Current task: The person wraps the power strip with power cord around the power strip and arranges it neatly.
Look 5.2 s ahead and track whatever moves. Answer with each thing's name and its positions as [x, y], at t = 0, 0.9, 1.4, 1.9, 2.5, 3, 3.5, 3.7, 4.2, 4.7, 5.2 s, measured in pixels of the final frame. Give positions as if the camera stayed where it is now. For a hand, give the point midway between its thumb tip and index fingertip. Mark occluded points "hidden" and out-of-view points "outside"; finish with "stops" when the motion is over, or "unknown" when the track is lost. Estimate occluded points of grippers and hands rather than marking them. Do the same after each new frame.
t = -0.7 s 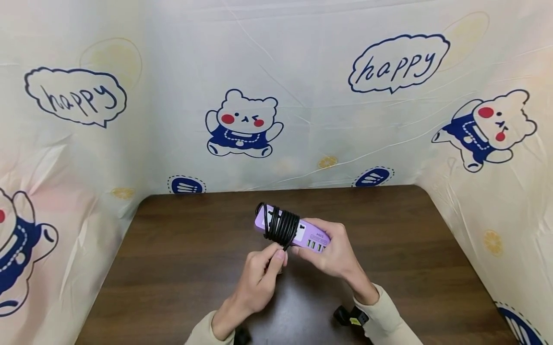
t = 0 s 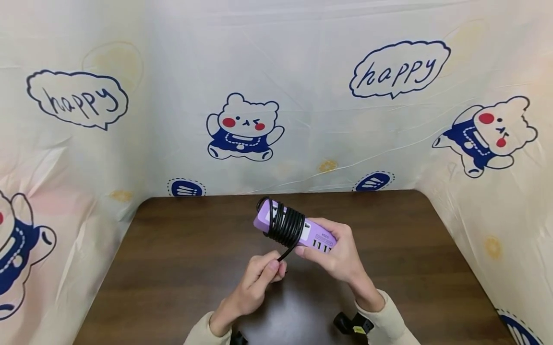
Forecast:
purple power strip with black cord: [294, 228] [288, 240] [288, 247] [285, 253] [284, 258] [285, 259] [282, 262] [279, 264] [279, 255] [284, 238] [284, 236]
left hand: [272, 270] [272, 257] unknown
right hand: [291, 238] [285, 251] [285, 257] [283, 262] [282, 267] [284, 269] [283, 271] [281, 273] [280, 263] [283, 251] [284, 248]

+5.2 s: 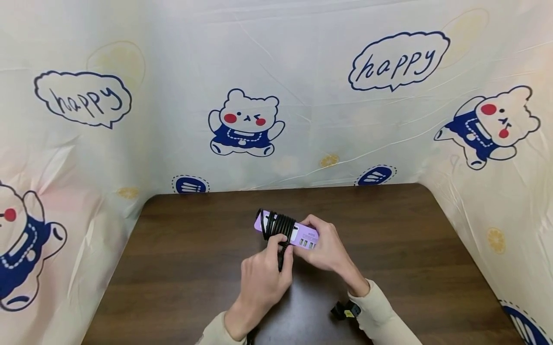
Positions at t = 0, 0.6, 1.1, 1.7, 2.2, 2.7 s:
purple power strip with black cord: [286, 229] [286, 240] [285, 251] [285, 254] [285, 256] [286, 247]
left hand: [279, 245] [283, 263] [287, 279] [289, 276] [287, 277] [289, 264]
right hand: [286, 241] [288, 250] [287, 258] [287, 258] [286, 259] [287, 254]

